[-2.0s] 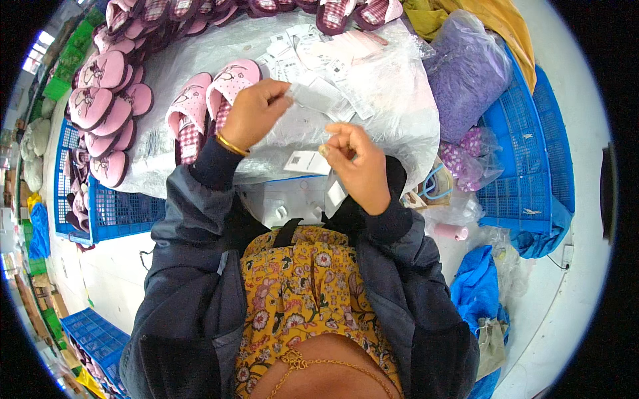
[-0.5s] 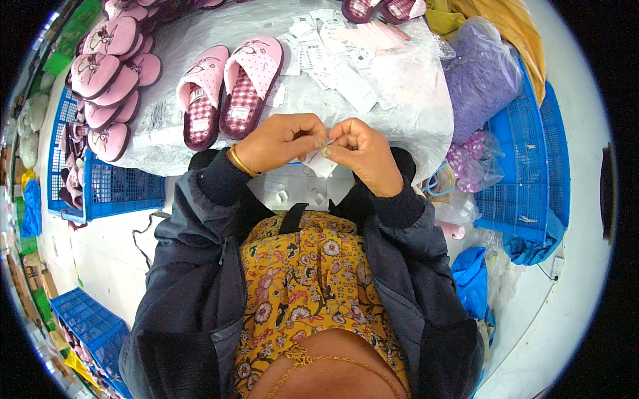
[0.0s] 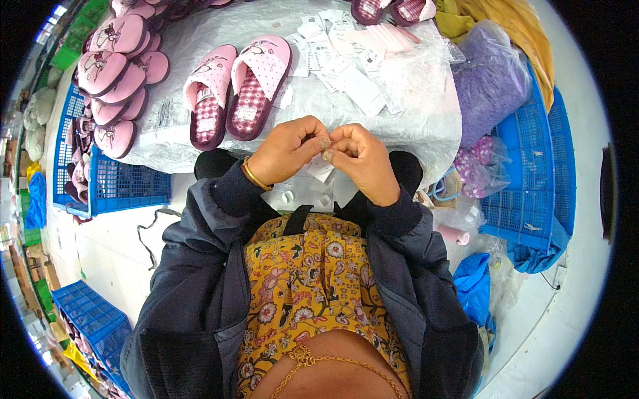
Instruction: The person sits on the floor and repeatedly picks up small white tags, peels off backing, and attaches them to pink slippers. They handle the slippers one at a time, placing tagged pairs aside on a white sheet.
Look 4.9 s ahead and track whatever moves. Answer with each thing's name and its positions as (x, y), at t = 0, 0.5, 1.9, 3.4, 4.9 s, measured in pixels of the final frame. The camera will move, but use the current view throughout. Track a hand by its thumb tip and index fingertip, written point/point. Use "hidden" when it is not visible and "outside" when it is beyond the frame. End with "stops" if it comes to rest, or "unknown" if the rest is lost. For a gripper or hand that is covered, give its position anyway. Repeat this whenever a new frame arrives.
pair of pink slippers: (236, 90) (236, 90) (236, 90) (236, 90) (218, 94)
bunch of white tags on thread: (321, 169) (328, 157) (329, 155) (330, 146) (262, 168)
small white printed label: hidden hidden (285, 88) (317, 86) hidden
needle with thread: (336, 142) (336, 138) (340, 143) (325, 89) hidden
left hand: (324, 143)/(323, 143) (303, 125)/(294, 102) (283, 88)/(287, 83) (308, 82)/(305, 82) (224, 93)/(242, 77)
right hand: (326, 154)/(329, 139) (338, 146)/(339, 137) (340, 148)/(342, 138) (325, 95)/(329, 83) (282, 207)/(286, 200)

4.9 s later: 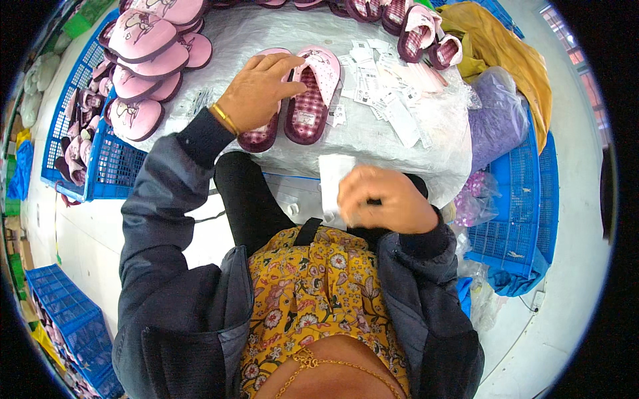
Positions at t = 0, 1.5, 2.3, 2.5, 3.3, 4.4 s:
bunch of white tags on thread: (335, 182) (292, 166) (295, 169) (295, 168) (300, 164) (298, 170)
left hand: (281, 97)/(305, 86) (300, 82)/(309, 82) (302, 86)/(314, 76) (301, 79)/(312, 68) (277, 102)/(286, 90) (284, 104)/(292, 90)
right hand: (353, 221)/(354, 215) (310, 101)/(319, 93) (310, 94)/(317, 88) (309, 88)/(312, 82) (298, 107)/(303, 98) (298, 101)/(297, 93)

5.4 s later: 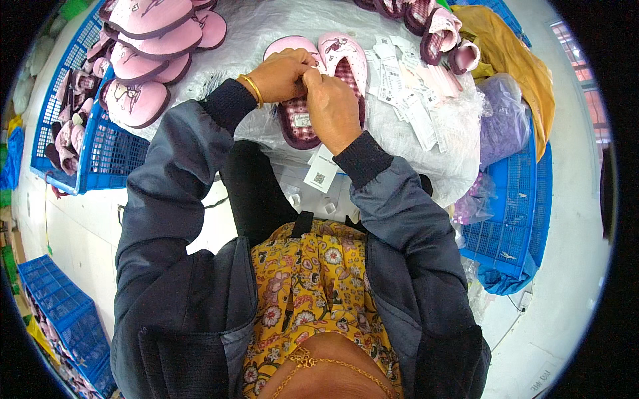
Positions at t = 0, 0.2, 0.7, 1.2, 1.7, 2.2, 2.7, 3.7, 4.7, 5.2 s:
bunch of white tags on thread: (323, 170) (323, 170) (323, 170) (323, 170) (324, 166) (331, 161) (356, 132) (384, 122) (372, 108) (354, 98)
left hand: (305, 91)/(313, 78) (306, 91)/(311, 80) (308, 90)/(312, 80) (307, 85)/(311, 79) (295, 76)/(305, 67) (301, 64)/(296, 60) (330, 64)/(328, 60) (336, 70)/(342, 69) (328, 79)/(335, 75) (337, 89)/(344, 84)
right hand: (312, 89)/(314, 85) (315, 93)/(317, 85) (320, 92)/(319, 87) (321, 92)/(323, 86) (341, 138)/(345, 118) (344, 153)/(343, 136) (370, 125)/(368, 130) (368, 129)/(373, 114) (368, 109)/(370, 106) (354, 100)/(358, 97)

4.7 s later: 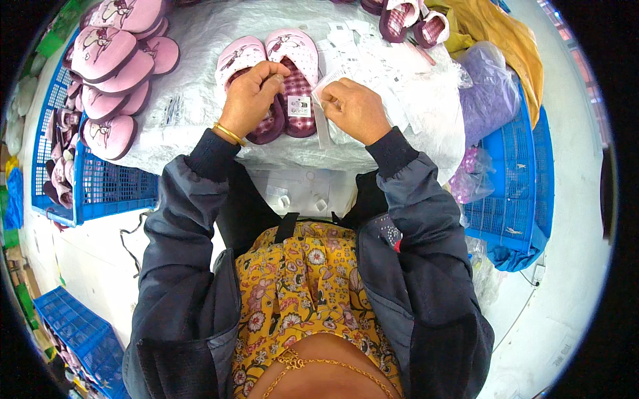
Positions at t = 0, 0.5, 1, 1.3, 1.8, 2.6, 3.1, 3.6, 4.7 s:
bunch of white tags on thread: (324, 102) (301, 96) (305, 98) (305, 100) (305, 101) (311, 113) (311, 113) (310, 111) hidden
left hand: (279, 80)/(287, 74) (288, 88)/(295, 82) (291, 93)/(294, 86) (292, 94)/(294, 86) (292, 94)/(294, 87) (290, 95)/(290, 89) (288, 91)/(289, 88) (287, 90)/(288, 85) (190, 94)/(180, 88)
right hand: (328, 102)/(329, 98) (308, 96)/(311, 92) (307, 95)/(306, 89) (307, 94)/(305, 87) (307, 95)/(305, 87) (301, 96)/(301, 92) (297, 95)/(303, 92) (294, 91)/(304, 88) unknown

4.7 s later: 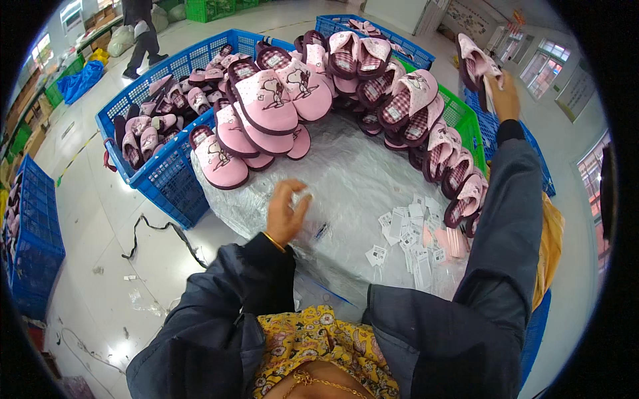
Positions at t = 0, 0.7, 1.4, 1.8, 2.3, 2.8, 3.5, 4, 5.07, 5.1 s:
pair of pink slippers: (283, 93) (272, 91) (344, 202) stops
pale pink tag: hidden hidden hidden (431, 224) (375, 278) (421, 277) (437, 289) (447, 286) (386, 338) (386, 338)
needle with thread: hidden hidden hidden hidden hidden hidden (414, 339) (443, 357) (427, 327) (426, 325)
left hand: (301, 193)/(298, 184) (258, 68)/(267, 67) (337, 183)/(350, 186) (331, 202)/(328, 192) (378, 253)/(383, 261) (430, 263)/(431, 267) (448, 281)/(445, 281) (456, 282)/(455, 281) (397, 331)/(391, 334) (396, 331)/(390, 334)
right hand: (483, 77)/(494, 71) (413, 243)/(418, 232) (430, 257)/(436, 250) (428, 230)/(435, 221) (393, 288)/(394, 286) (415, 319)/(432, 313) (416, 344)/(410, 343) (442, 359)/(437, 355) (420, 334)/(419, 325) (420, 333)/(419, 325)

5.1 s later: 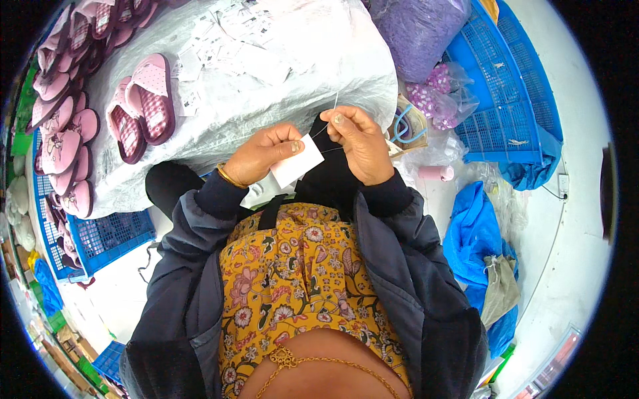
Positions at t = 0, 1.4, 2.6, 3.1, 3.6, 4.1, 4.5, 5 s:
pale pink tag: (298, 161) (279, 109) (268, 163) (296, 147) hidden hidden hidden hidden
needle with thread: (335, 104) (296, 139) (293, 150) (285, 135) (267, 136) (278, 133) (288, 131) (285, 136)
left hand: (301, 143)/(300, 152) (261, 104)/(262, 96) (276, 140)/(282, 141) (263, 141)/(258, 140) (206, 68)/(195, 49) (206, 49)/(218, 27) (203, 46)/(229, 32) (194, 45)/(212, 33)
right hand: (337, 119)/(328, 111) (295, 139)/(293, 130) (295, 154)/(294, 147) (288, 139)/(287, 125) (271, 136)/(271, 130) (282, 135)/(284, 131) (290, 135)/(293, 131) (288, 138)/(290, 135)

